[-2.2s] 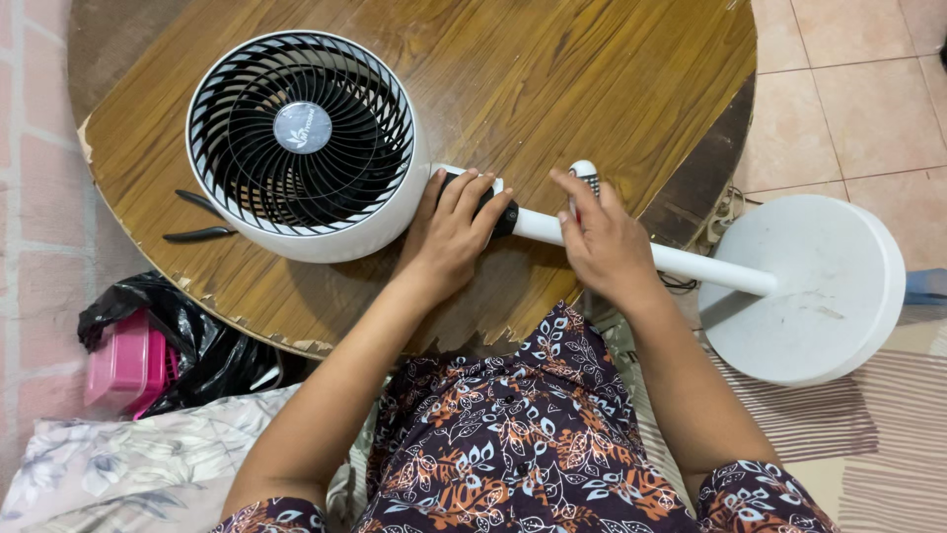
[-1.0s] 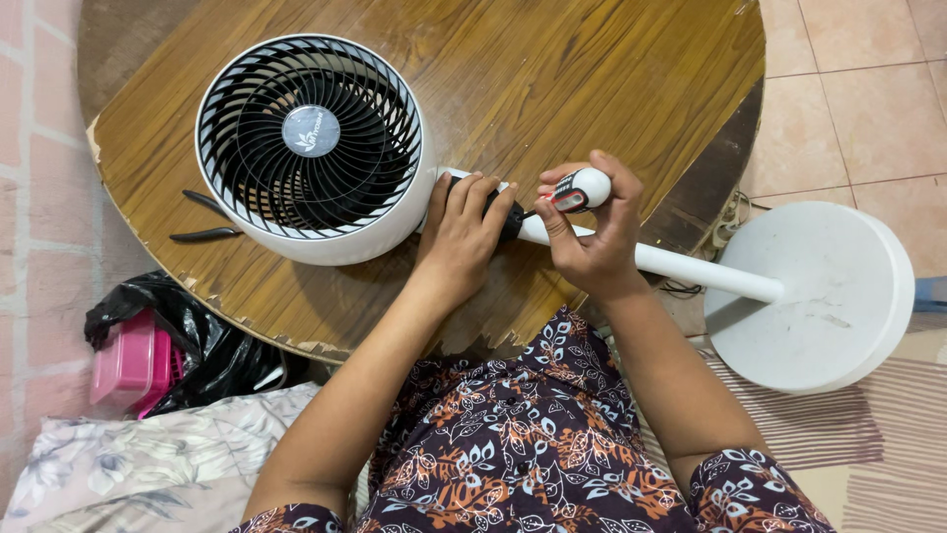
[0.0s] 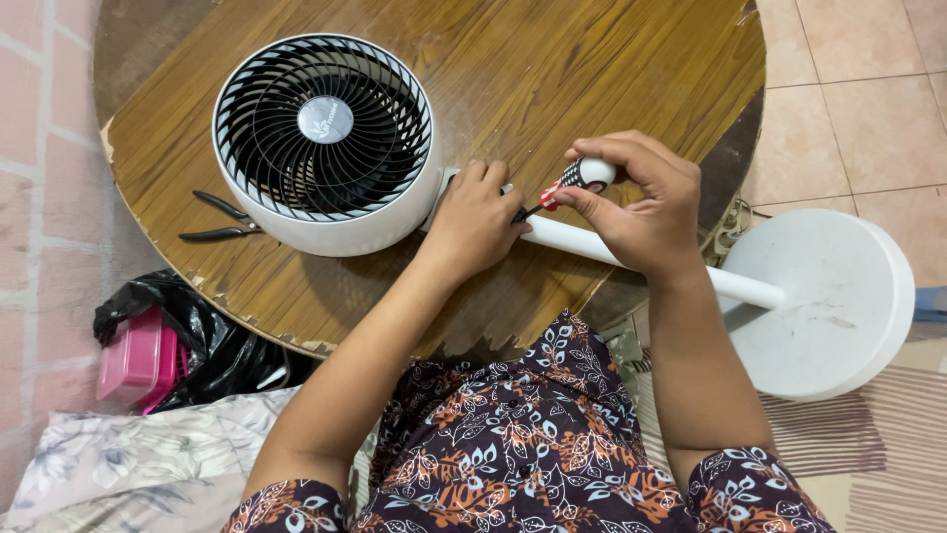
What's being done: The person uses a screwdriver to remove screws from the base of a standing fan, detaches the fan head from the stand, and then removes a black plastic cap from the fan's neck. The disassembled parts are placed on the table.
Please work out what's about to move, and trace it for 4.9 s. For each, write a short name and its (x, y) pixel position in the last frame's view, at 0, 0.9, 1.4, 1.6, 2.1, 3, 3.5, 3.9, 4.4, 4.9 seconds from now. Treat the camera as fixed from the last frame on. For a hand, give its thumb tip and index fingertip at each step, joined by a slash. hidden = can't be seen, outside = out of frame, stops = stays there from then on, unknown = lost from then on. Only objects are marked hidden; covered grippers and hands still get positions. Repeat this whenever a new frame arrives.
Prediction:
screwdriver with red, white and black handle: (562, 190) (555, 194) (542, 199) (545, 186) (545, 203) (555, 198) (551, 196) (550, 205) (550, 209) (559, 212)
left hand: (526, 232)/(513, 206) (533, 226)/(527, 213) (532, 227)/(527, 213) (533, 228)/(526, 212) (525, 231)/(532, 212) (528, 230)/(532, 214) (528, 228)/(527, 216) (530, 229)/(525, 216) (530, 229)/(532, 213) (519, 225)/(519, 181)
right hand: (554, 194)/(578, 147) (560, 129)/(567, 167) (537, 172)/(559, 195) (537, 131)/(554, 147) (547, 187)/(584, 207) (545, 190)/(581, 175) (534, 206)/(538, 145) (545, 189)/(569, 181) (564, 227)/(549, 194) (559, 215)/(578, 195)

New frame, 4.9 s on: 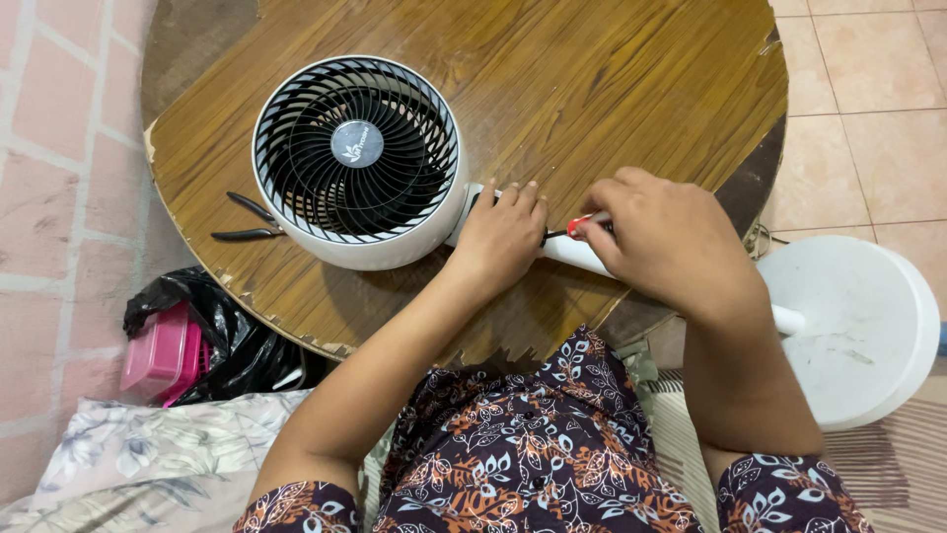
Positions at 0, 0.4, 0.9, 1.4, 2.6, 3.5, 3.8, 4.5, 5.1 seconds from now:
left hand: (538, 237)/(540, 194) (542, 270)/(525, 233) (540, 294)/(512, 278) (542, 299)/(510, 277) (534, 304)/(506, 268) (559, 242)/(546, 222) (562, 242)/(545, 229) (556, 245)/(544, 233) (554, 245)/(547, 233)
right hand: (582, 229)/(601, 210) (571, 240)/(594, 204) (611, 262)/(590, 241) (588, 208)/(621, 223) (588, 239)/(599, 219) (596, 244)/(596, 219) (583, 245)/(591, 197) (595, 248)/(581, 221) (587, 201)/(616, 203)

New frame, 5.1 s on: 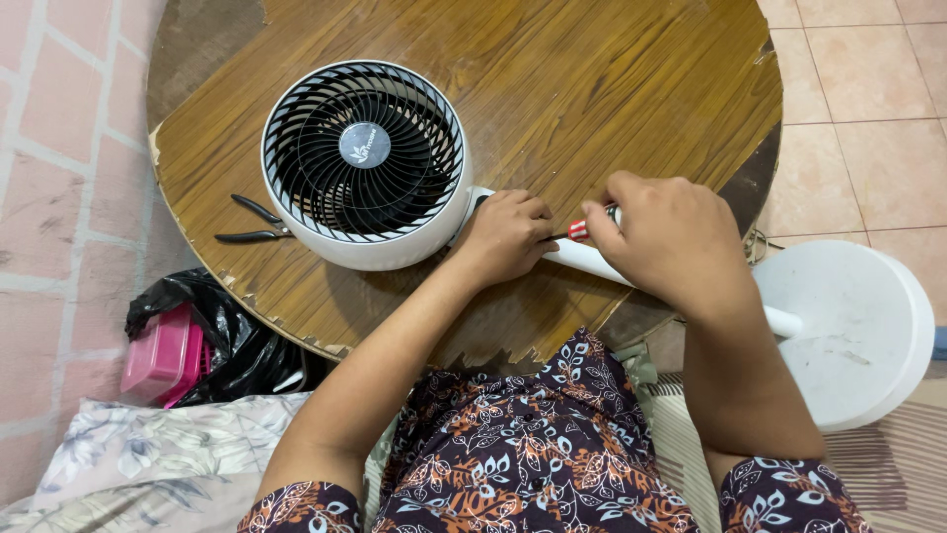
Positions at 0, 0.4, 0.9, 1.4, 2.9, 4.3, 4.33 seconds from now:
right hand: (589, 205)/(618, 208) (606, 247)/(586, 218) (596, 212)/(631, 216) (603, 242)/(580, 213) (594, 220)/(627, 218) (597, 264)/(567, 226) (589, 262)/(572, 218)

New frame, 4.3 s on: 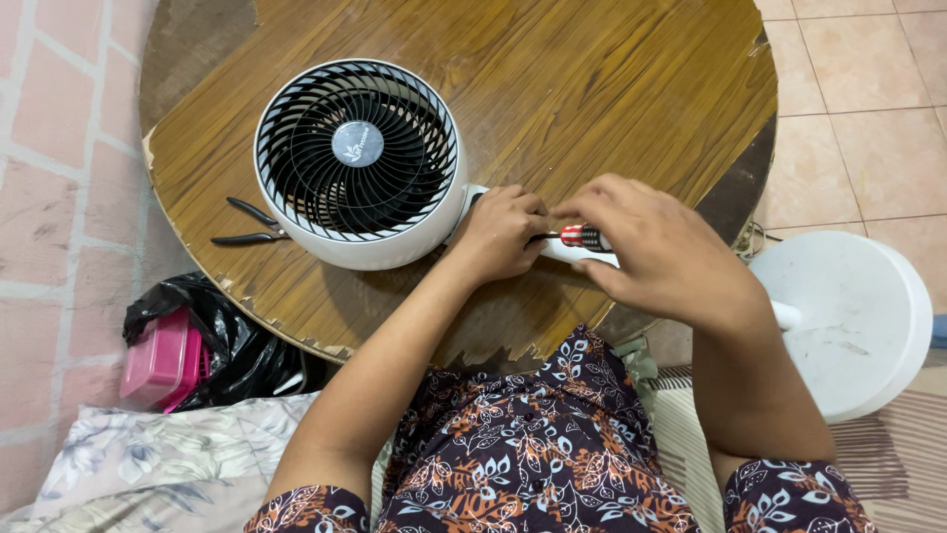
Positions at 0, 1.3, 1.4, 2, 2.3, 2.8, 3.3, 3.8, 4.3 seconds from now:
right hand: (584, 256)/(566, 213) (580, 224)/(633, 220) (588, 214)/(631, 224) (608, 258)/(577, 223) (596, 215)/(640, 218) (618, 242)/(582, 220) (594, 232)/(612, 209) (581, 232)/(602, 196) (611, 241)/(598, 214)

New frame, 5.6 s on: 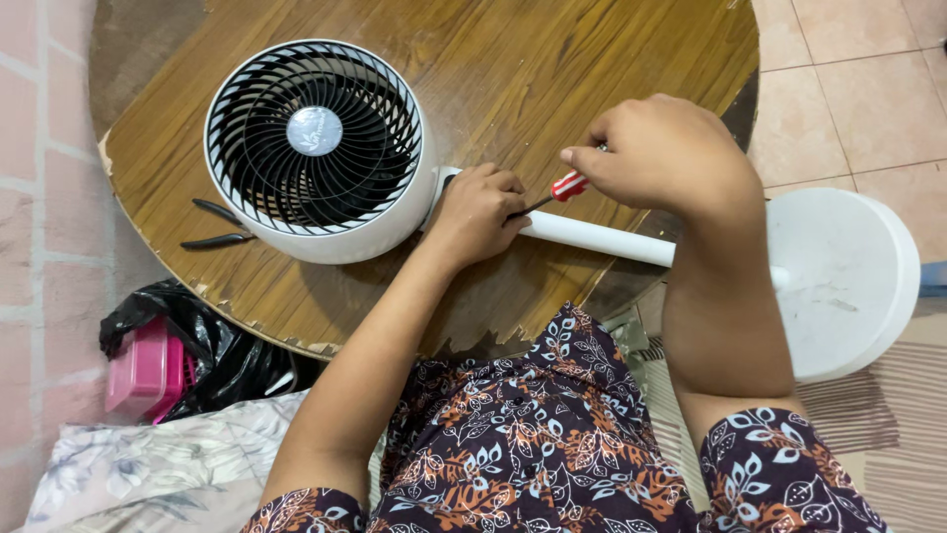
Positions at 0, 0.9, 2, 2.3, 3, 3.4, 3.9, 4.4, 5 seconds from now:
screwdriver with red, white and black handle: (570, 185) (571, 199) (563, 203) (574, 201) (571, 192) (555, 203) (552, 204) (548, 203) (559, 203)
right hand: (573, 156)/(600, 163) (586, 181)/(588, 178) (585, 214)/(561, 183) (582, 170)/(614, 178) (536, 199)/(575, 150) (574, 209)/(565, 173) (566, 220)/(555, 166) (565, 210)/(568, 175) (539, 212)/(571, 163)

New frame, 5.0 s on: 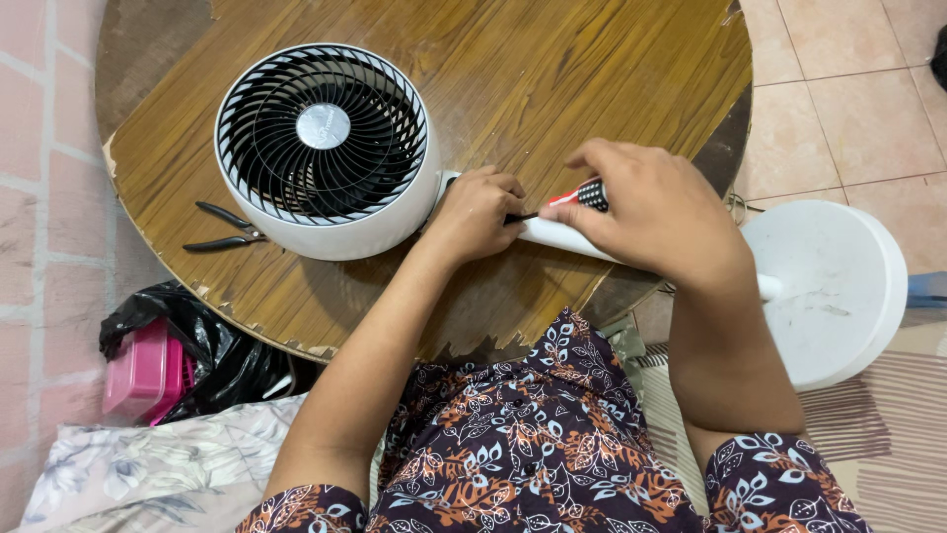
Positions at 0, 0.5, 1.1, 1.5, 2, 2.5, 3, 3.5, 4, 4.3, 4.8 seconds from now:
white standing fan: (323, 126) (323, 128) (320, 119) (318, 116) (316, 113) (310, 114) (306, 130) (314, 127) (337, 96) (345, 78) (334, 79)
screwdriver with red, white and black handle: (567, 201) (562, 212) (606, 160) (599, 150) (586, 153) stops
left hand: (519, 229)/(518, 215) (521, 228)/(519, 216) (530, 200)/(515, 195) (530, 194)/(516, 191) (531, 192)/(513, 191) (528, 195)/(511, 191) (509, 217)/(499, 213) (464, 239)/(453, 240) (476, 231)/(467, 229) (465, 229)/(457, 221) (348, 265)/(347, 240)
right hand: (546, 211)/(578, 163) (590, 228)/(573, 201) (621, 186)/(641, 166) (605, 170)/(625, 163) (592, 168)/(605, 162) (601, 161)/(609, 162) (519, 216)/(532, 163) (475, 249)/(487, 169) (480, 234)/(499, 155) (487, 222)/(503, 146) (428, 223)/(448, 154)

